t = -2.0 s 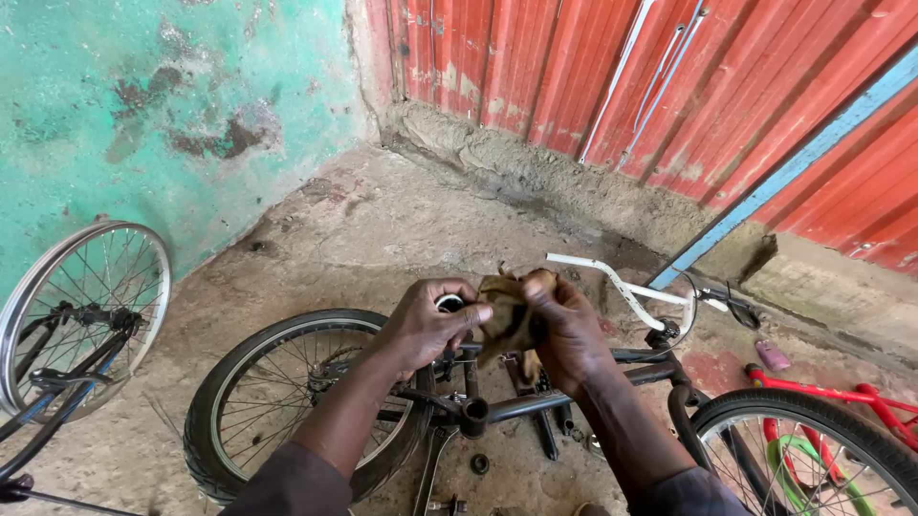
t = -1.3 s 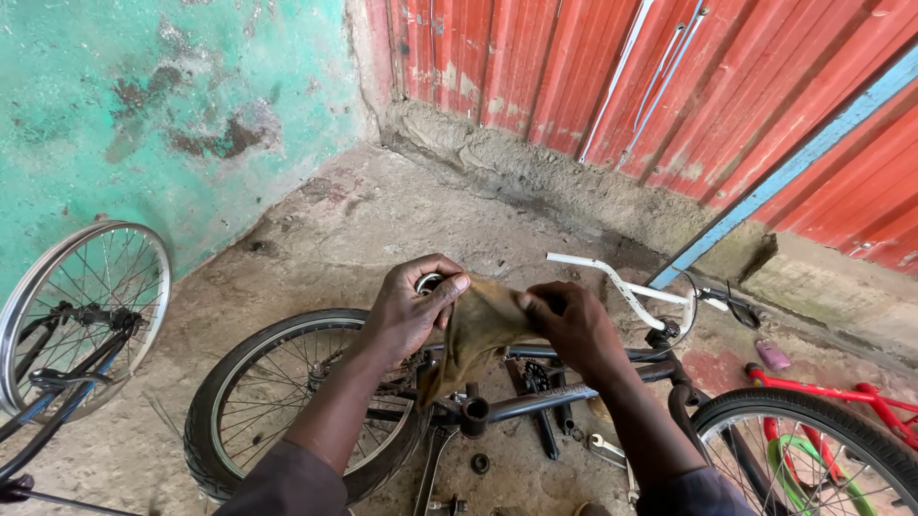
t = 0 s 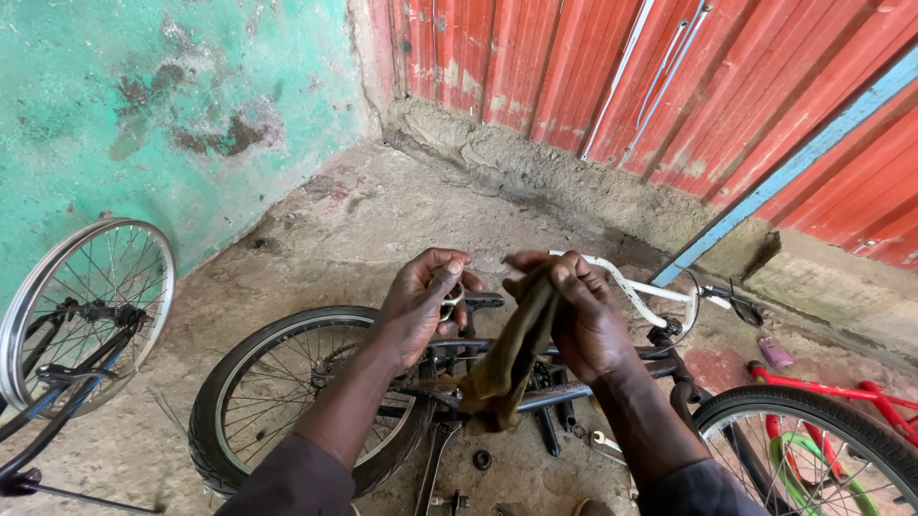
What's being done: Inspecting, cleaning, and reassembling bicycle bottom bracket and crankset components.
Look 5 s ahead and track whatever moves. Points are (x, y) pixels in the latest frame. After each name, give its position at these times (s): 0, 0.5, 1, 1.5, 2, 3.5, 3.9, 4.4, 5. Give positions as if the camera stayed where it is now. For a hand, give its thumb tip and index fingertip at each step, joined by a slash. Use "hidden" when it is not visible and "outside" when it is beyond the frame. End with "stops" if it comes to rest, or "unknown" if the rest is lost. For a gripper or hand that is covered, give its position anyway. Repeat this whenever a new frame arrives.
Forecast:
dirty olive-brown rag: (508, 351) (489, 375) (498, 357) (478, 323) (485, 373) (497, 316) (497, 359) (510, 334) (504, 288)
silver caged bearing ring: (452, 294) (468, 287) (484, 279) (459, 266) (474, 280) hidden (486, 292) stops
left hand: (459, 262)/(469, 265) (489, 287)/(491, 256) (487, 287)/(489, 260) (445, 253)/(468, 246) (473, 275)/(487, 270) (481, 294)/(490, 288) (494, 300)/(499, 300) (511, 311)/(508, 278) (477, 280)/(498, 288)
right hand: (555, 266)/(555, 281) (488, 303)/(485, 312) (513, 290)/(495, 301) (508, 292)/(494, 284) (500, 313)/(493, 319) (489, 300)/(481, 322) (510, 297)/(497, 293) (521, 294)/(498, 260) (477, 316)/(496, 268)

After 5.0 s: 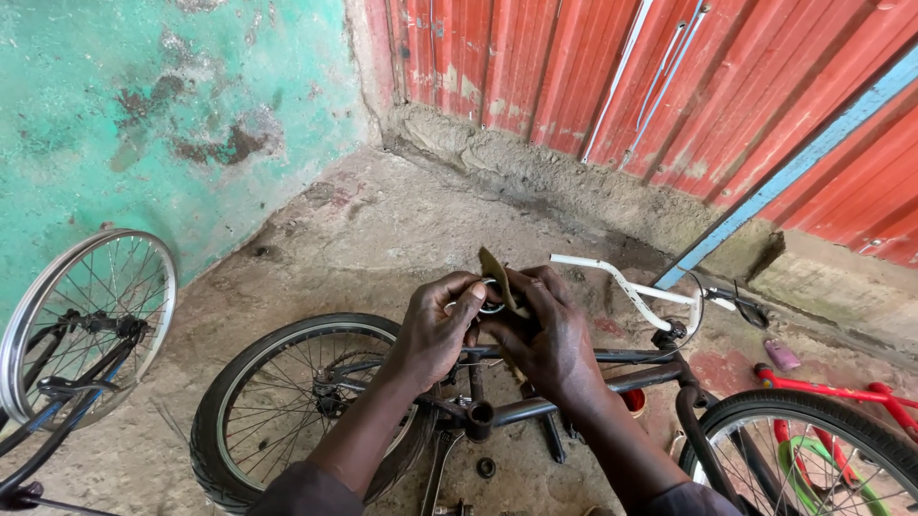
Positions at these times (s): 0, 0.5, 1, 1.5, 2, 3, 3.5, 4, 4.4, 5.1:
dirty olive-brown rag: (505, 294) (518, 360) (518, 341) (523, 332) (523, 347) (518, 367) (525, 341) (521, 355) (528, 354) (518, 328)
silver caged bearing ring: (491, 297) (503, 286) (504, 292) (499, 288) (495, 289) (491, 302) (497, 312) (502, 322) (504, 300) (496, 328)
left hand: (477, 286)/(498, 294) (493, 300)/(500, 302) (504, 309)/(502, 266) (500, 306)/(498, 267) (499, 302)/(498, 272) (480, 279)/(488, 298) (496, 301)/(499, 309) (492, 297)/(521, 306) (510, 309)/(505, 294) (492, 303)/(497, 308)
right hand: (478, 322)/(496, 275) (510, 293)/(527, 291) (537, 276)/(531, 286) (552, 265)/(542, 271) (508, 311)/(515, 306) (523, 294)/(501, 300) (508, 311)/(510, 303) (503, 310)/(504, 303) (515, 308)/(517, 303) (508, 307)/(495, 300)

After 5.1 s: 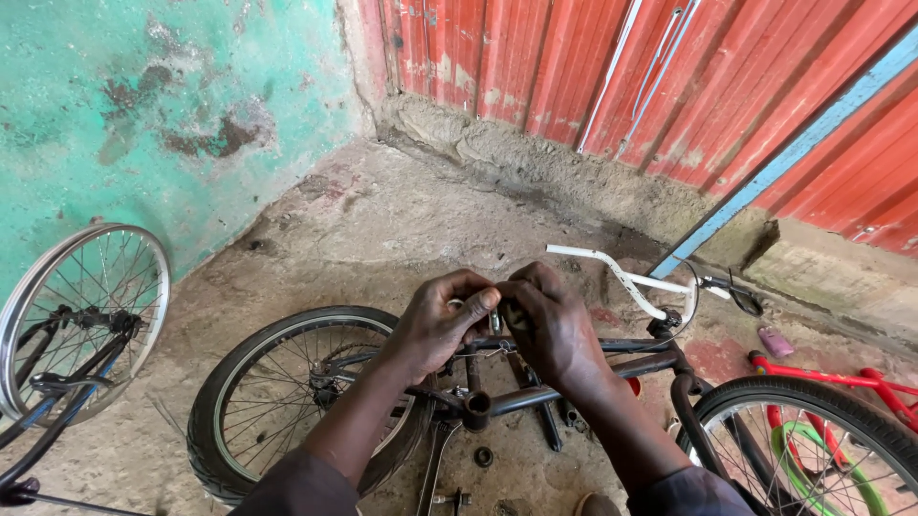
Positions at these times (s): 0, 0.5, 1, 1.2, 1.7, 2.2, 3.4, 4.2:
dirty olive-brown rag: (516, 318) (509, 365) (525, 350) (520, 332) (525, 368) (522, 351) (511, 343) (510, 352)
silver caged bearing ring: (495, 318) (499, 290) (494, 286) (495, 286) (501, 285) stops
left hand: (491, 293)/(496, 298) (509, 298)/(512, 284) (489, 285)/(504, 273) (490, 287)/(503, 269) (503, 296)/(501, 268) (509, 294)/(513, 286) (501, 291)/(501, 266) (516, 297)/(514, 271)
right hand: (507, 298)/(494, 291) (513, 289)/(520, 291) (516, 280)/(515, 269) (506, 289)/(509, 280) (508, 289)/(513, 287) (513, 293)/(515, 285) (507, 293)/(508, 276) (512, 285)/(515, 278)

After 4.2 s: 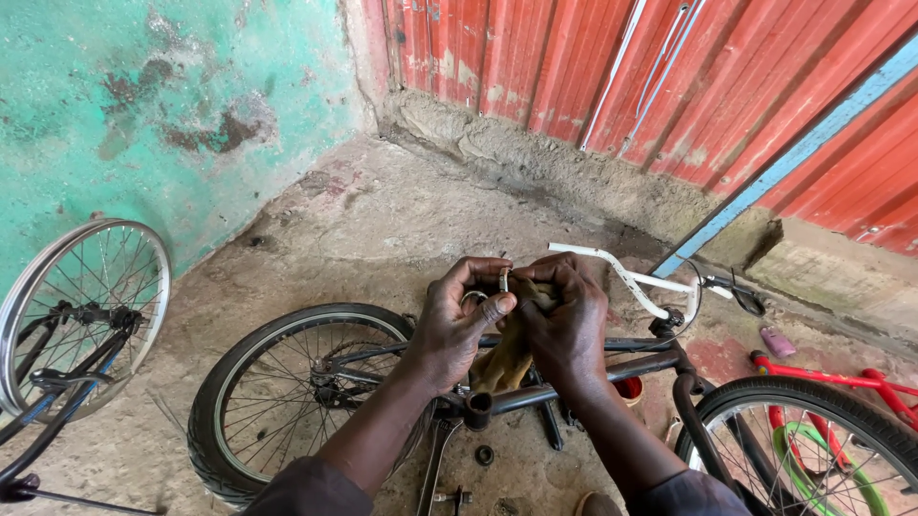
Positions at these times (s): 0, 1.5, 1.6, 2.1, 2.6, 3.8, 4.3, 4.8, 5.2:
dirty olive-brown rag: (511, 351) (512, 340) (514, 342) (512, 364) (505, 354) (532, 325) (509, 336) (524, 323) (530, 345)
silver caged bearing ring: (503, 280) (486, 267) (490, 266) (495, 287) (446, 251) (441, 295) (459, 301) hidden hidden
silver caged bearing ring: (473, 300) (454, 283) (454, 282) (456, 287) (453, 285) hidden hidden hidden hidden
left hand: (517, 296)/(515, 269) (489, 280)/(492, 256) (489, 278)/(493, 256) (505, 301)/(504, 263) (429, 241)/(458, 230) (442, 264)/(449, 285) (481, 299)/(484, 299) (490, 298)/(492, 302) (485, 300)/(489, 306)
right hand: (513, 283)/(516, 276) (508, 292)/(502, 289) (522, 280)/(524, 269) (509, 308)/(487, 309) (523, 275)/(538, 260) (523, 274)/(519, 274) (556, 261)/(552, 264) (553, 267)/(552, 273) (547, 279)/(542, 277)

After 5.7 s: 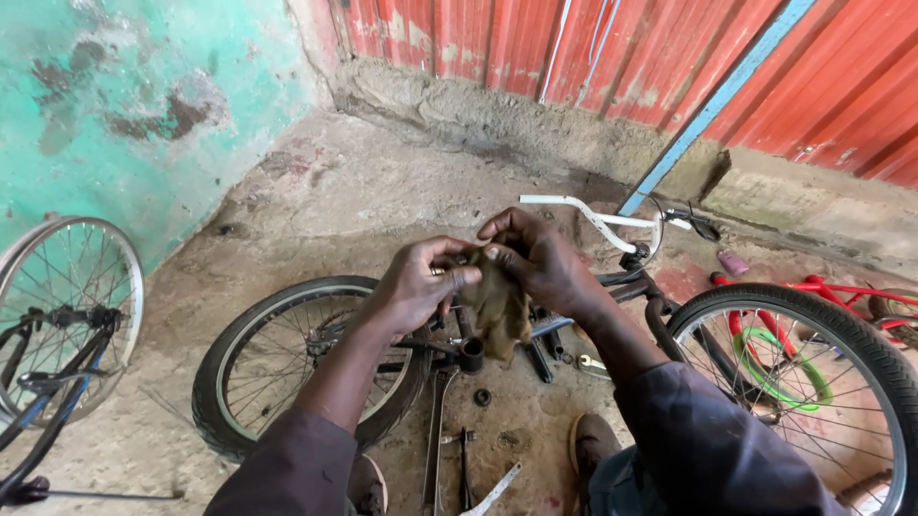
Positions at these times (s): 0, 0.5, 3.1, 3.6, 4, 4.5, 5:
dirty olive-brown rag: (496, 301) (475, 307) (499, 351) (476, 356) (478, 359) (490, 385) (497, 377)
left hand: (477, 269)/(469, 252) (435, 229)/(435, 231) unknown
right hand: (490, 251)/(484, 237) (492, 236)/(474, 254) (472, 371)/(480, 368) (479, 357)/(488, 368) (478, 359)/(477, 356) (492, 342)/(492, 346) (470, 345)/(482, 348)

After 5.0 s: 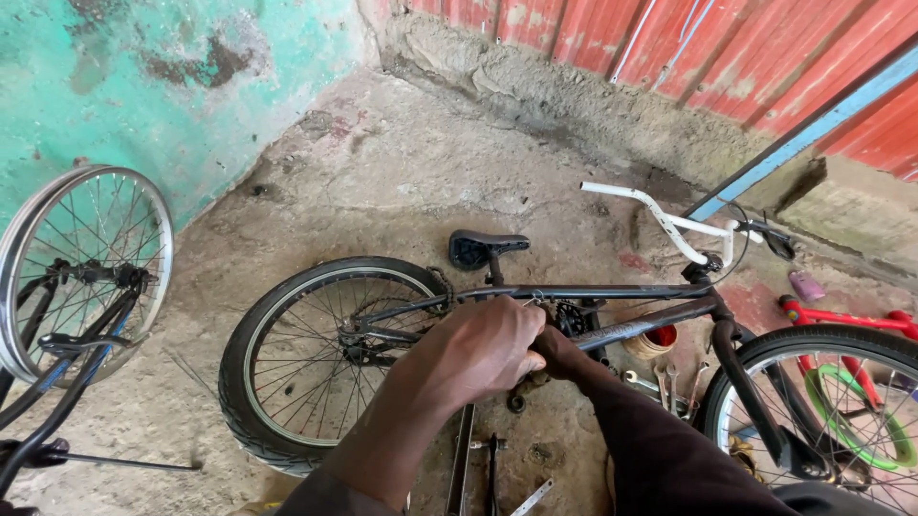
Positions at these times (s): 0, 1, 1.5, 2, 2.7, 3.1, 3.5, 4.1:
dirty olive-brown rag: (534, 377) hidden hidden hidden hidden (551, 314) (530, 325) (503, 288)
left hand: (533, 362)/(509, 351) (554, 362)/(525, 353) (535, 350)/(519, 338) (521, 334)/(507, 322) (513, 333)/(500, 326) (503, 315)/(484, 311) (528, 277)/(528, 286) (500, 241)/(495, 261)
right hand: (508, 341)/(520, 346) (549, 357)/(554, 356) (541, 368)/(543, 364) (547, 374)/(545, 368) (527, 335)/(520, 327) (571, 288)/(561, 294) (581, 274)/(560, 291) (504, 312)/(525, 310)

